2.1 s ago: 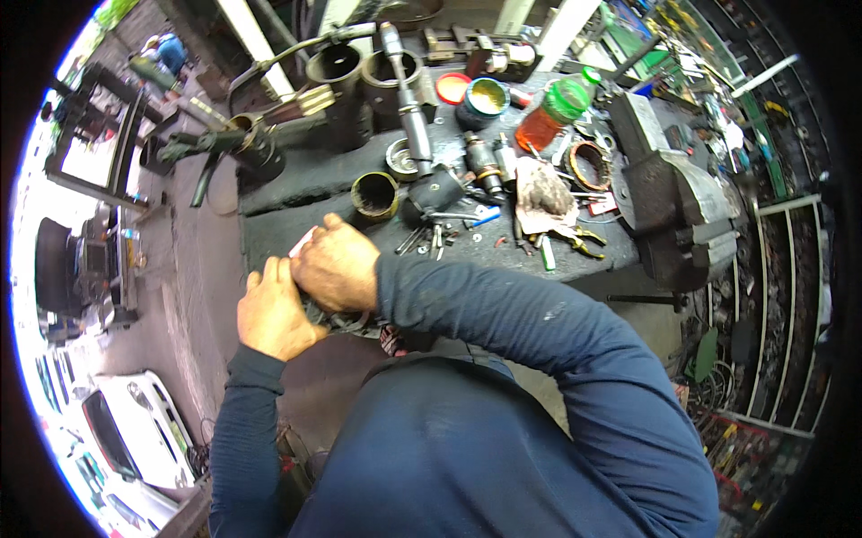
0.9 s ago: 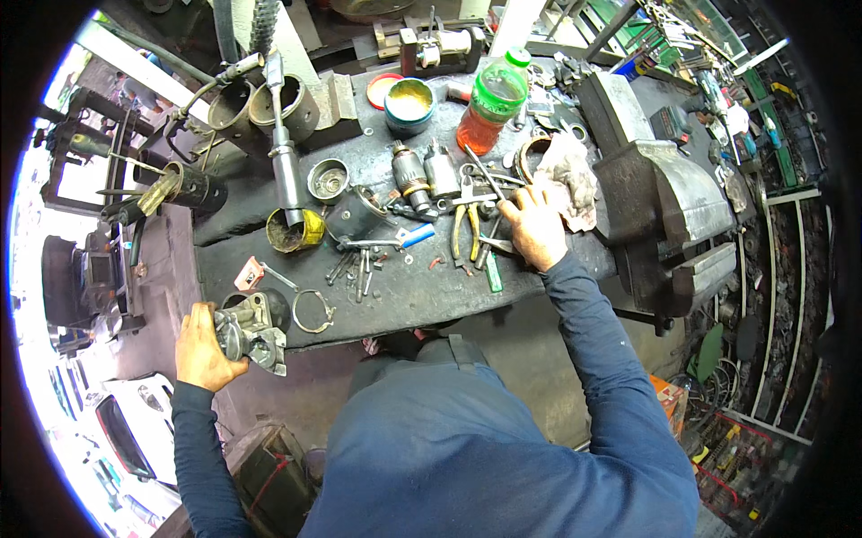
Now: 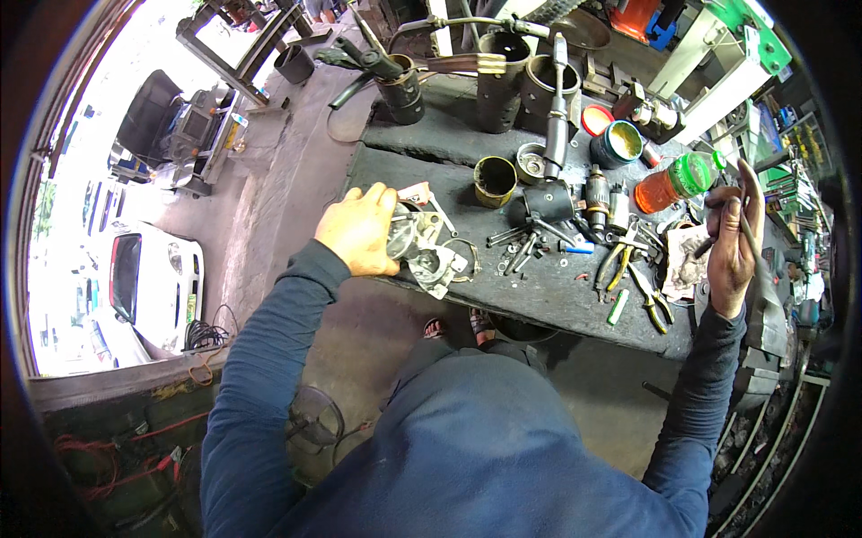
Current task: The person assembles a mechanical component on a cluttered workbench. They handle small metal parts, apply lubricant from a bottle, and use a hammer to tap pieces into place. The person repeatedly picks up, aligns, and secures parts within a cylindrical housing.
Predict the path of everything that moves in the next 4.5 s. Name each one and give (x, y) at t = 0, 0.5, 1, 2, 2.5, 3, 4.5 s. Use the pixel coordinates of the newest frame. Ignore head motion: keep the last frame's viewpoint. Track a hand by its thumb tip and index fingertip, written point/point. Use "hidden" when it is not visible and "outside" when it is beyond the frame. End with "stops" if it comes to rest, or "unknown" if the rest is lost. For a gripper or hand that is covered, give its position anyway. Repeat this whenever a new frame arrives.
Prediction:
silver starter motor housing: (420, 246) (443, 245) (451, 249) (438, 245) (443, 251) (449, 258) (415, 274)
T-handle socket wrench: (742, 226) (485, 145) (448, 184) (430, 178) (420, 155) (402, 191) (390, 198)
left hand: (390, 261)/(387, 203) (413, 257)/(410, 200) (425, 247)/(420, 197) (409, 254)/(413, 204) (407, 252)/(409, 203) (405, 255)/(406, 212) (404, 262)/(403, 209)
right hand: (724, 202)/(728, 171) (461, 172)/(468, 160) (429, 177)/(421, 179) (407, 190)/(393, 168) (398, 160)/(403, 171) (402, 209)/(388, 182) (388, 215)/(385, 196)

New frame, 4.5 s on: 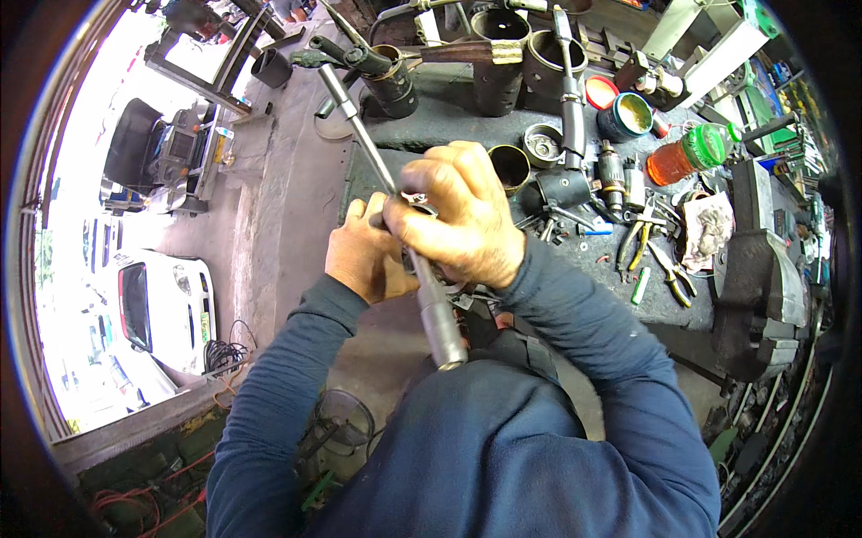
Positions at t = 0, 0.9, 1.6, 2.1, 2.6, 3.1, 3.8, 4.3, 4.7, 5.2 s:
silver starter motor housing: (434, 280) (459, 245) (462, 258) (459, 245) (459, 248) (461, 245) (453, 242) (458, 247) (471, 254) (460, 245)
T-handle socket wrench: (400, 215) (464, 212) (417, 213) (461, 169) (453, 200) (427, 155) (449, 184) (428, 159) (445, 185) (438, 186)
left hand: (419, 268)/(411, 213) (430, 255)/(418, 194) (432, 264)/(420, 204) (434, 258)/(413, 201) stops
right hand: (401, 233)/(395, 216) (442, 229)/(467, 216) (416, 211)/(408, 198) (454, 197)/(465, 176) (458, 208)/(444, 210) (425, 181)/(458, 168) (460, 197)/(438, 193) (429, 190)/(456, 179) (454, 195)/(436, 182) (445, 190)/(429, 188)

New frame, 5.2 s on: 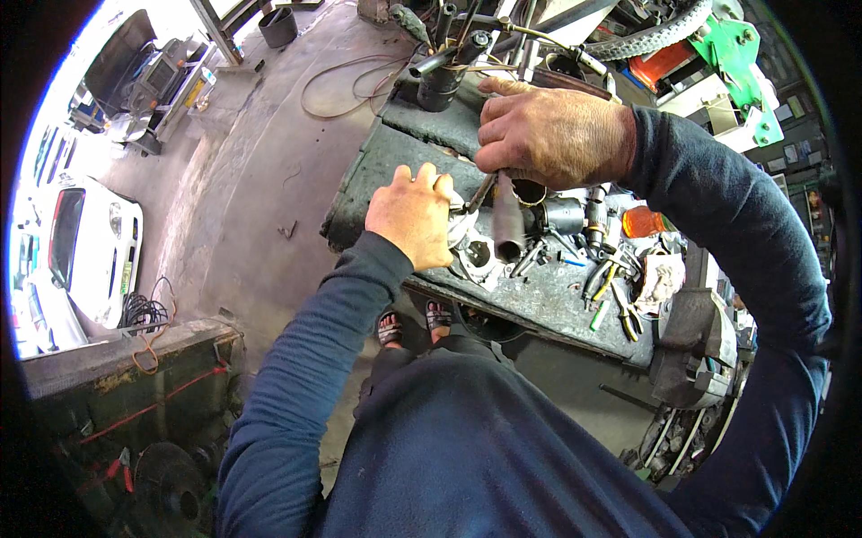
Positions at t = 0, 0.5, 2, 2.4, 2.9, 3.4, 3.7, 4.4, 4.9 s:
silver starter motor housing: (469, 242) (468, 242) (463, 241) (468, 244) (475, 253) (471, 250) (470, 240) (432, 231) (386, 233)
T-handle socket wrench: (505, 178) (532, 179) (535, 177) (516, 174) (510, 181) (499, 169) (545, 191) (641, 304) (630, 304)
left hand: (436, 245)/(437, 190) (439, 249)/(438, 191) (435, 252)/(431, 192) (439, 247)/(433, 186) (441, 247)/(438, 192) (446, 249)/(435, 204) (436, 239)/(431, 185) (425, 221)/(412, 160) (349, 209)/(352, 210)
right hand: (510, 183)/(495, 177) (531, 192)/(514, 181) (502, 196)/(523, 189) (502, 187)/(517, 177) (500, 195)/(505, 179) (485, 168)/(506, 173) (512, 166)/(534, 171) (647, 300)/(634, 295) (594, 285)/(596, 276)

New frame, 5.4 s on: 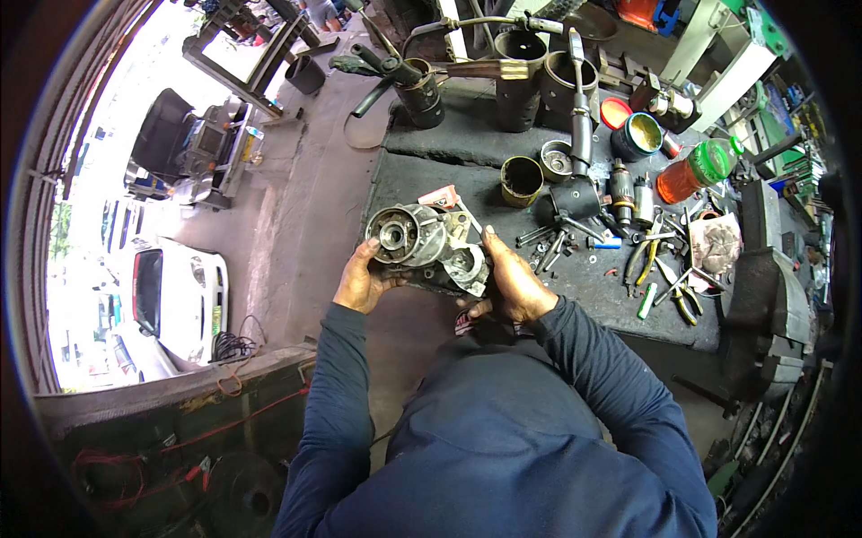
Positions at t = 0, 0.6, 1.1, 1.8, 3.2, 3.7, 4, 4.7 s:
silver starter motor housing: (426, 246) (495, 303) (525, 314) (441, 257) (445, 327) (430, 330) (431, 315) (439, 309)
left hand: (371, 240)/(393, 234) (461, 367)/(433, 271) (505, 367)/(470, 281) (393, 279)/(389, 252) (403, 361)/(373, 329) (417, 359)/(369, 334) (420, 335)/(374, 317) (414, 324)/(380, 314)
right hand: (486, 232)/(462, 255) (553, 288)/(518, 280) (586, 304)/(549, 304) (512, 246)/(492, 259) (631, 152)/(634, 141) (640, 160)/(635, 128) (504, 336)/(474, 296) (493, 339)/(465, 297)

